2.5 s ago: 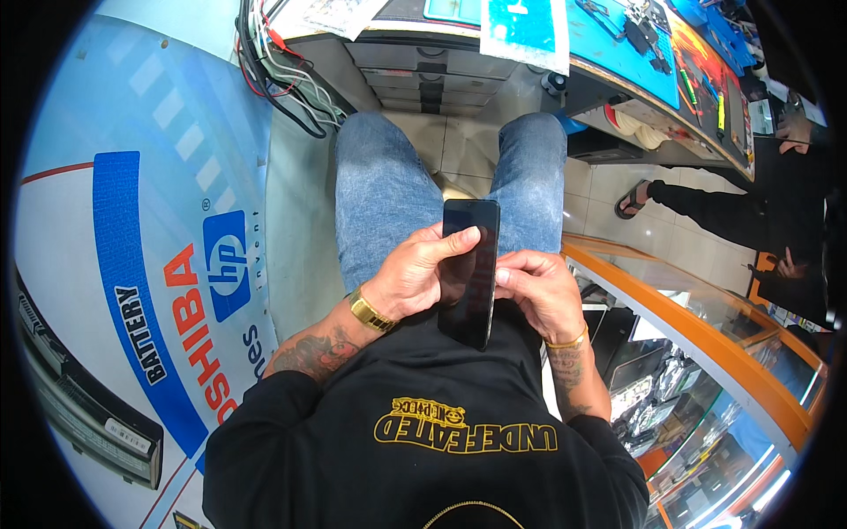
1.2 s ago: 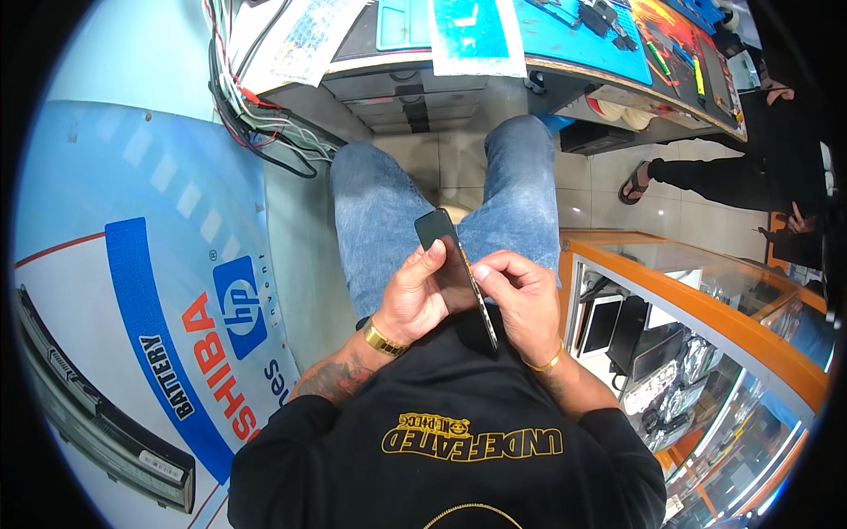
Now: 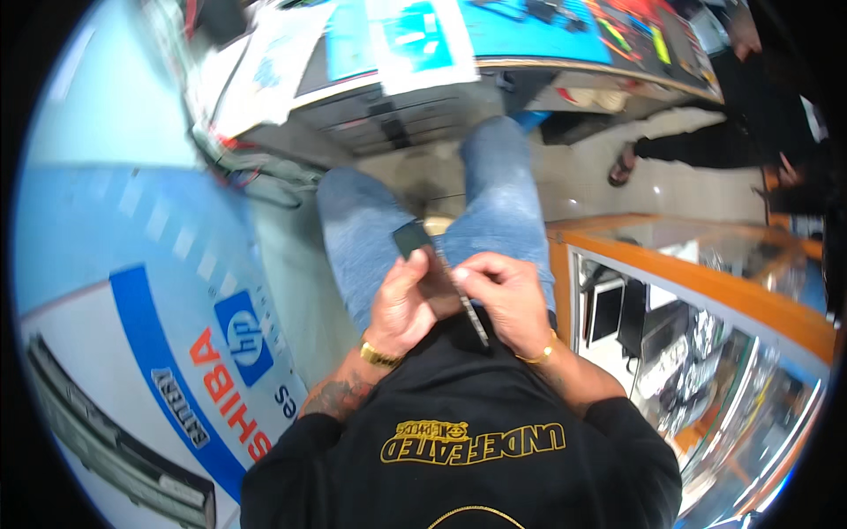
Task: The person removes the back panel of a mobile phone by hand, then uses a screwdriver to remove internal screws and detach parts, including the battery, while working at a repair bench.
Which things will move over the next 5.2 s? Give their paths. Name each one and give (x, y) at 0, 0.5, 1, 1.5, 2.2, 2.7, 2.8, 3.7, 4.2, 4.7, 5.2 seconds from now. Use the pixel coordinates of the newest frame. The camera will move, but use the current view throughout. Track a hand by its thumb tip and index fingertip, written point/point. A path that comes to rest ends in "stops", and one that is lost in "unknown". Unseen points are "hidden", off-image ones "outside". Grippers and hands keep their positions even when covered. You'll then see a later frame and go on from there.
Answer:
backless black smartphone: (439, 279) (425, 283) (432, 287) (442, 267) (454, 275) (428, 251) (428, 250) (430, 229) stops
left hand: (413, 253)/(430, 253) (386, 238)/(414, 246) (392, 247)/(422, 254) (421, 244)/(430, 239) (430, 244)/(442, 238) (413, 219)/(420, 212) (404, 220)/(422, 211) (379, 218)/(453, 206) stops
right hand: (454, 273)/(450, 275) (443, 270)/(439, 268) (447, 275)/(442, 273) (459, 262)/(454, 262) (480, 260)/(476, 261) (462, 268)/(457, 252) (462, 267)/(458, 253) (456, 266)/(459, 252) (454, 269)/(457, 252) (456, 267)/(456, 247) (458, 269)/(460, 253)

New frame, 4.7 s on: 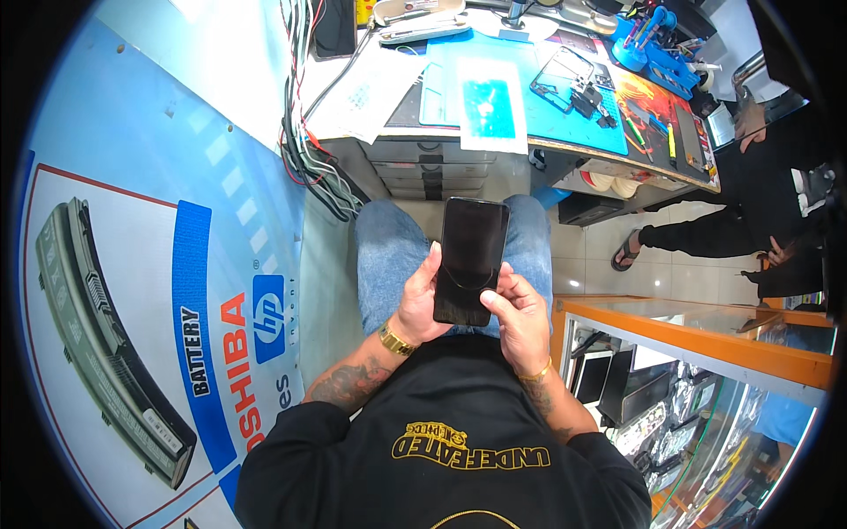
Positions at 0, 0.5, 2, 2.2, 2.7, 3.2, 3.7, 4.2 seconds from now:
backless black smartphone: (470, 261) (471, 263) (474, 260) (471, 262) (454, 260) (455, 259) (450, 255) (446, 255)
left hand: (431, 243)/(492, 248) (432, 244)/(493, 248) (437, 243)/(494, 245) (428, 246)/(491, 247) (411, 244)/(478, 250) (415, 242)/(484, 252) (407, 237)/(472, 241) (400, 237)/(462, 236)
right hand: (483, 296)/(487, 280) (485, 298)/(489, 285) (490, 294)/(493, 279) (485, 297)/(488, 283) (476, 292)/(477, 285) (471, 293)/(473, 287) (460, 288)/(461, 278) (458, 286)/(457, 278)

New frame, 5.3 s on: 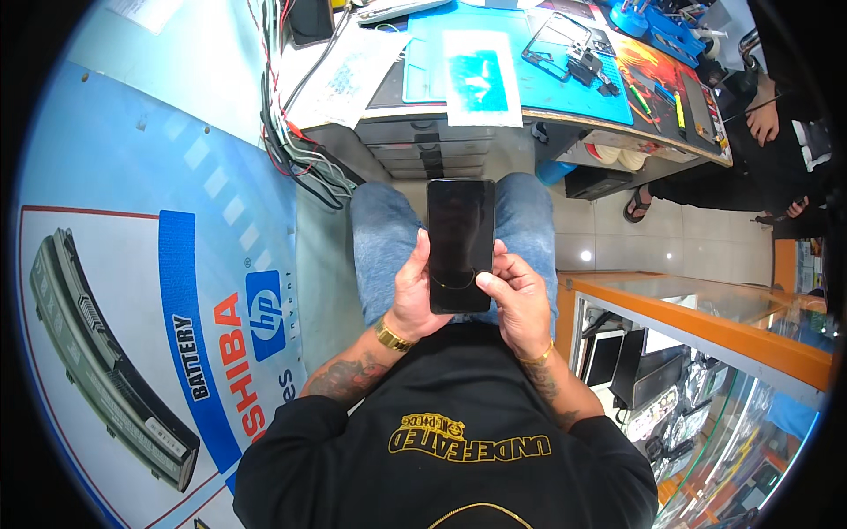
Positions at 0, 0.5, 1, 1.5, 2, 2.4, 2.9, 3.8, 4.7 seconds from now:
backless black smartphone: (461, 246) (459, 244) (470, 226) (423, 147) (427, 77) (444, 103) (445, 121) (445, 118) (439, 124)
left hand: (420, 229)/(484, 227) (415, 226)/(481, 225) (416, 228)/(455, 198) (378, 112)/(439, 99) (374, 55)/(440, 46) (384, 75)/(470, 66) (399, 79)/(477, 87) (402, 80)/(468, 87) (395, 88)/(458, 88)
right hand: (480, 277)/(485, 268) (479, 276)/(481, 263) (487, 264)/(491, 249) (527, 197)/(531, 180) (500, 110)/(497, 95) (477, 78)/(456, 25) (475, 84)/(462, 37) (503, 192)/(499, 142) (497, 189)/(484, 146)

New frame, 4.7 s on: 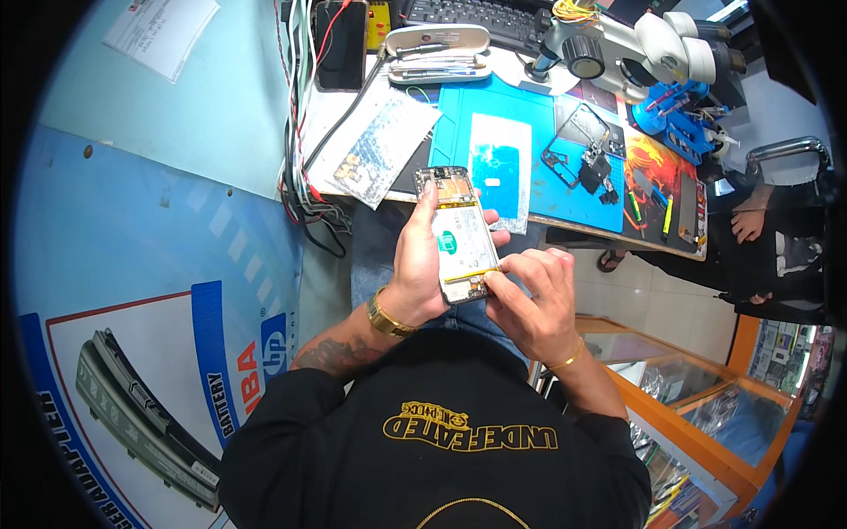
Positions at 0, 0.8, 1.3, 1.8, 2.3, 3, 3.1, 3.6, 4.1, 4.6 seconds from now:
backless black smartphone: (458, 235) (447, 220) (441, 220) (445, 218) (444, 217) (445, 215) (446, 213) (451, 184) (468, 166) (462, 169)
left hand: (423, 185)/(479, 193) (408, 181)/(466, 167) (407, 185)/(459, 170) (413, 182)/(458, 167) (403, 184)/(460, 167) (387, 179)/(462, 160) (386, 178)/(463, 160) (393, 164)/(455, 140) (415, 147)/(485, 137) (404, 159)/(475, 146)
right hand: (495, 301)/(494, 276) (504, 276)/(510, 263) (500, 268)/(503, 260) (501, 262)/(504, 257) (517, 259)/(515, 236) (508, 259)/(508, 231) (507, 258)/(507, 230) (465, 252)/(524, 168) (478, 222)/(529, 141) (473, 226)/(536, 139)

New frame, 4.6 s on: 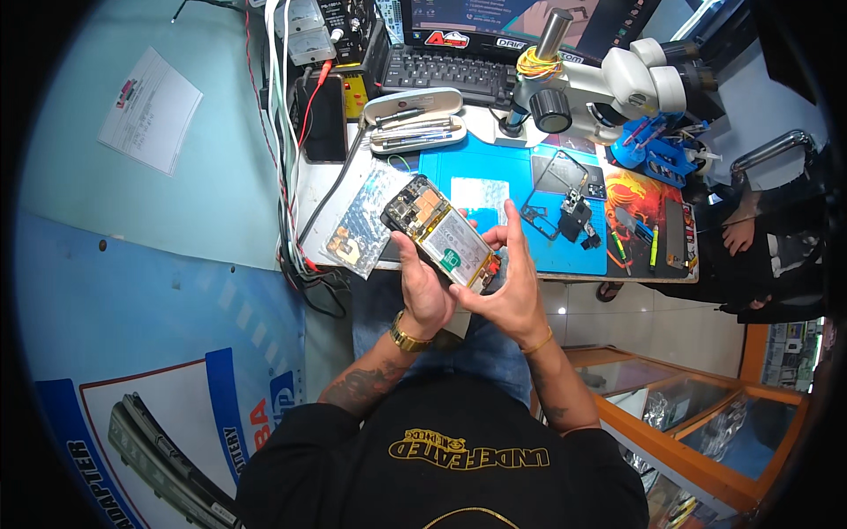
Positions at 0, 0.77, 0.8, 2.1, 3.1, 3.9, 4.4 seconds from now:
backless black smartphone: (442, 238) (435, 243) (436, 243) (400, 247) (419, 249) stops
green screwdriver: (619, 245) (619, 245) (619, 245) (619, 245) (555, 300) (542, 297) (548, 273)
left hand: (387, 234)/(454, 211) (369, 252)/(433, 206) (370, 251)/(434, 209) (331, 235)/(403, 194) (339, 237)/(415, 192) (349, 239)/(419, 195) (346, 243)/(421, 197)
right hand: (456, 290)/(510, 201) (453, 301)/(516, 211) (454, 301)/(518, 211) (573, 256)/(590, 231) (522, 304)/(538, 282) (511, 291)/(526, 276) (532, 271)/(536, 261)

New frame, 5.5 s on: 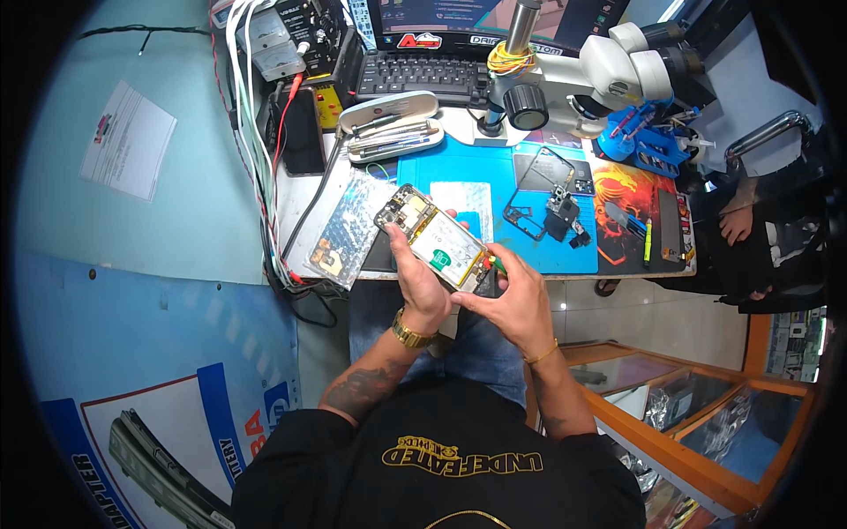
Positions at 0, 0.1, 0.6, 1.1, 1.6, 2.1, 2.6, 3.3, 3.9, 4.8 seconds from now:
green screwdriver: (498, 264) (501, 257) (493, 247) (496, 251) (552, 242) (539, 246) (537, 246) (564, 243) (540, 250) (529, 259)
left hand: (381, 227)/(431, 201) (385, 223)/(435, 201) (381, 244)/(405, 244) (428, 262)/(454, 202) (429, 257)/(449, 214) (427, 257)/(450, 215) (426, 257)/(450, 214) (425, 259)/(451, 216) (421, 267)/(452, 217) (422, 265)/(455, 216)
right hand: (456, 298)/(493, 245) (463, 291)/(496, 240) (475, 275)/(490, 225) (474, 280)/(489, 227) (534, 229)/(523, 217) (530, 242)/(521, 232) (527, 242)/(514, 234) (554, 246)/(561, 209) (515, 249)/(515, 235) (505, 255)/(508, 241)

